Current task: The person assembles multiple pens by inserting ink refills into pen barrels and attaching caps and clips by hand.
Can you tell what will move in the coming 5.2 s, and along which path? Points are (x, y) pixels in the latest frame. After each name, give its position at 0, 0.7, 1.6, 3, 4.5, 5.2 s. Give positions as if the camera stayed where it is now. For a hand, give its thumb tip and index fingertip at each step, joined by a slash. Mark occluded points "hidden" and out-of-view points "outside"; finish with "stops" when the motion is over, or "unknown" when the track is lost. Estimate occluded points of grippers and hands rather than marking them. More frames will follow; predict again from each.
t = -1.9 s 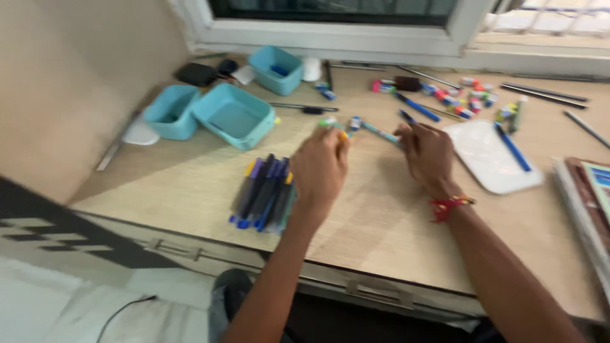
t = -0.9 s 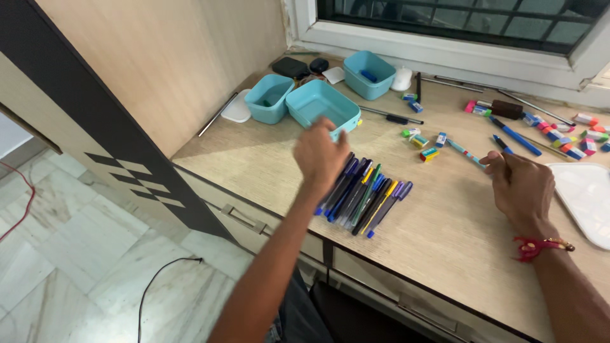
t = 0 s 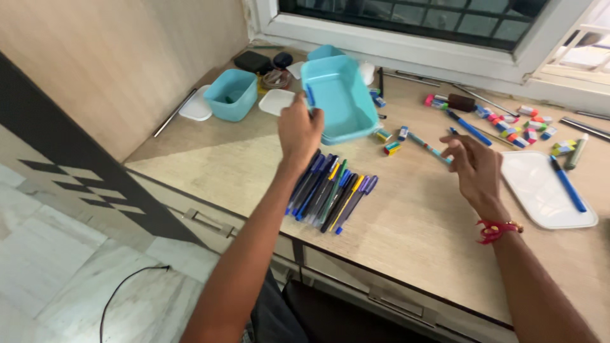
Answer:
large teal container: (339, 99) (436, 128) (464, 132) outside hidden hidden
blue pen cap: (310, 96) (422, 171) (473, 160) (423, 195) stops
left hand: (318, 107)/(309, 97) (403, 146)/(393, 116) (417, 181)/(420, 150) (415, 185)/(426, 163) (423, 178)/(420, 158) (407, 191)/(409, 167)
right hand: (453, 137)/(444, 138) (476, 139)/(474, 116) (478, 154)/(482, 115) outside unknown

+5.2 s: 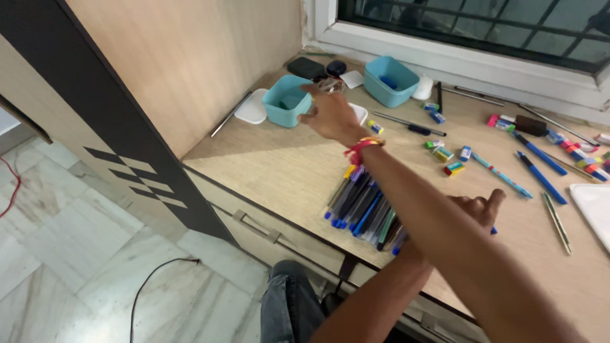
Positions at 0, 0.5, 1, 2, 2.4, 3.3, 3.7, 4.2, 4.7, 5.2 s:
small teal container: (287, 101) (308, 109) (335, 127) (319, 126) stops
blue pen cap: (493, 231) (493, 231) (493, 231) (493, 231) (493, 231) (493, 231) (515, 216) (484, 202) (484, 201) (486, 206)
blue pen with dark grip: (541, 177) (541, 177) (541, 177) (541, 177) (541, 177) (541, 177) (541, 177) (569, 195) (557, 209) (539, 211)
left hand: (489, 227)/(494, 201) (490, 227)/(488, 205) (487, 218)/(497, 200) (495, 216)/(504, 196) (485, 212)/(494, 192) (497, 227)/(509, 219) (514, 223)/(522, 212) (512, 211)/(499, 202) (514, 209)/(512, 199) (518, 216)/(516, 205)
right hand: (301, 121)/(304, 90) (319, 126)/(319, 119) (354, 154)/(354, 146) (334, 145)/(335, 138) (375, 157)/(384, 121) (569, 213)/(582, 200) (577, 206)/(581, 196) outside/(606, 206) (600, 220)/(591, 213) (573, 218)/(568, 212)

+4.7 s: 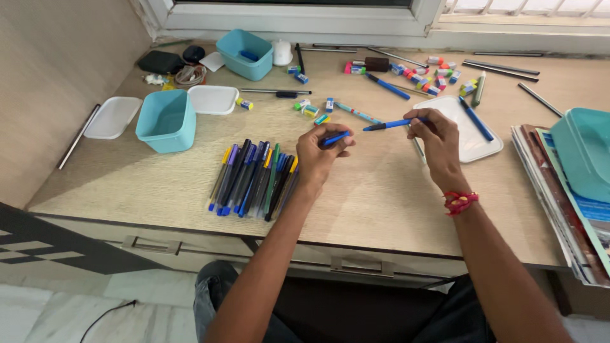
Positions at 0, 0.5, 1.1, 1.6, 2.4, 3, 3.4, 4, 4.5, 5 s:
blue pen cap: (335, 138) (340, 142) (343, 146) (344, 147) (338, 138) (330, 118) (299, 138) (290, 159) stops
blue pen with dark grip: (393, 124) (381, 131) (376, 142) (375, 145) (372, 141) (331, 161) (291, 164) (285, 182) (280, 195) (280, 195)
left hand: (351, 138)/(348, 130) (356, 142)/(354, 133) (361, 146)/(356, 145) (360, 147)/(357, 143) (356, 143)/(348, 136) (340, 134)/(333, 129) (305, 147)/(295, 145) (294, 164)/(280, 158) (203, 125)/(200, 124) (144, 137)/(145, 148)
right hand: (412, 123)/(406, 119) (395, 128)/(392, 124) (371, 147)/(371, 144) (371, 147)/(370, 145) (374, 143)/(374, 144) (396, 120)/(376, 142) (402, 114)/(376, 142) (406, 114)/(375, 144) (403, 112)/(373, 141) (401, 112)/(372, 141)

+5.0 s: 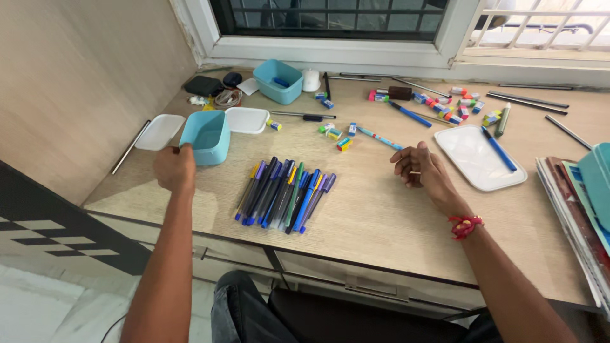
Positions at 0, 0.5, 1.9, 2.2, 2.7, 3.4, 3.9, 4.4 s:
small teal container: (205, 137) (250, 118) (444, 119) (415, 131) (421, 125) (423, 122) (411, 127) (387, 127)
blue pen cap: hidden (246, 143) (441, 129) (401, 149) (394, 139) hidden hidden hidden
left hand: (188, 148)/(187, 157) (225, 122)/(225, 125) (371, 145)/(373, 146) (378, 153)/(378, 153) (378, 153)/(378, 155) (397, 169)/(375, 118) (405, 166)/(374, 121) (403, 156)/(359, 124)
right hand: (425, 139)/(395, 165) (424, 139)/(395, 162) (430, 140)/(469, 116) (418, 158)/(434, 119) (425, 150)/(443, 114) (447, 136)/(433, 135) (444, 135)/(421, 134) (431, 146)/(429, 139)

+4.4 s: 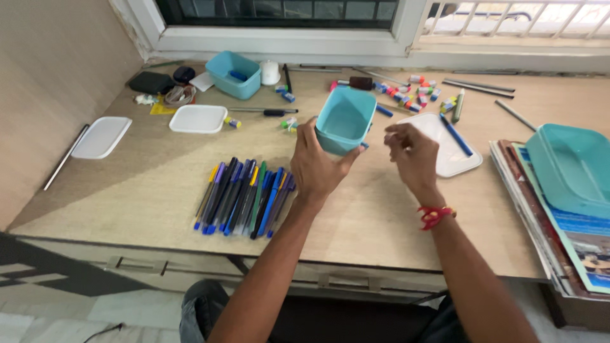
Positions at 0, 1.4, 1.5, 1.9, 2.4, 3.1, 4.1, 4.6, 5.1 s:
large white lid: (445, 145) (436, 132) (429, 108) (465, 105) (586, 141) (581, 149) (580, 152) (591, 156) (602, 165)
blue pen with dark grip: (456, 135) (468, 144) (467, 142) (462, 134) (457, 125) stops
left hand: (364, 148)/(317, 118) (364, 151)/(318, 124) (363, 152)/(318, 124) (363, 150)/(317, 122) (364, 152)/(324, 123) (365, 149)/(326, 121) (370, 152)/(333, 122) (375, 159)/(340, 128) (383, 159)/(343, 130)
right hand: (390, 135)/(388, 129) (424, 130)/(428, 132) (439, 113)/(441, 118) (509, 88)/(512, 84) outside outside (532, 132)/(553, 118) (535, 130)/(541, 118) (609, 96)/(602, 93)

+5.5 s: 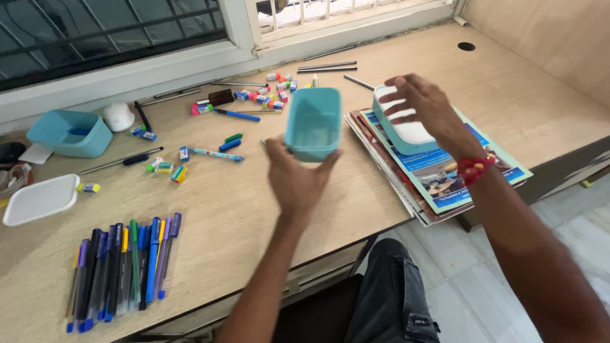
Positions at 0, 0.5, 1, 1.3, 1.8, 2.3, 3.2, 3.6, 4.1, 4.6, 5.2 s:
small teal container: (314, 124) (403, 98) (423, 97) stops
thin translucent green pen: (269, 159) (269, 159) (269, 159) (269, 159) (269, 159) (264, 154) (209, 162) (206, 161) stops
green pen cap: (234, 138) (234, 138) (234, 138) (234, 138) (234, 138) (234, 138) (234, 138) (234, 138) (230, 144) (266, 120) (248, 123)
left hand: (342, 151)/(287, 139) (405, 134)/(384, 104) (417, 162)/(402, 118) (412, 165)/(399, 123) (292, 170)/(286, 151) (211, 181)/(211, 181) (216, 175)/(213, 171) (210, 173)/(213, 166) (207, 172)/(210, 166) (196, 175)/(202, 170) (204, 172)/(203, 171)
right hand: (400, 80)/(388, 85) (428, 79)/(417, 78) (448, 76)/(441, 88) (482, 65)/(466, 73) (349, 114)/(347, 114) (267, 156)/(268, 154) (220, 164)/(218, 159) (237, 145)/(235, 139) (236, 152)/(221, 143) (268, 116)/(261, 119) (245, 123)/(242, 123)

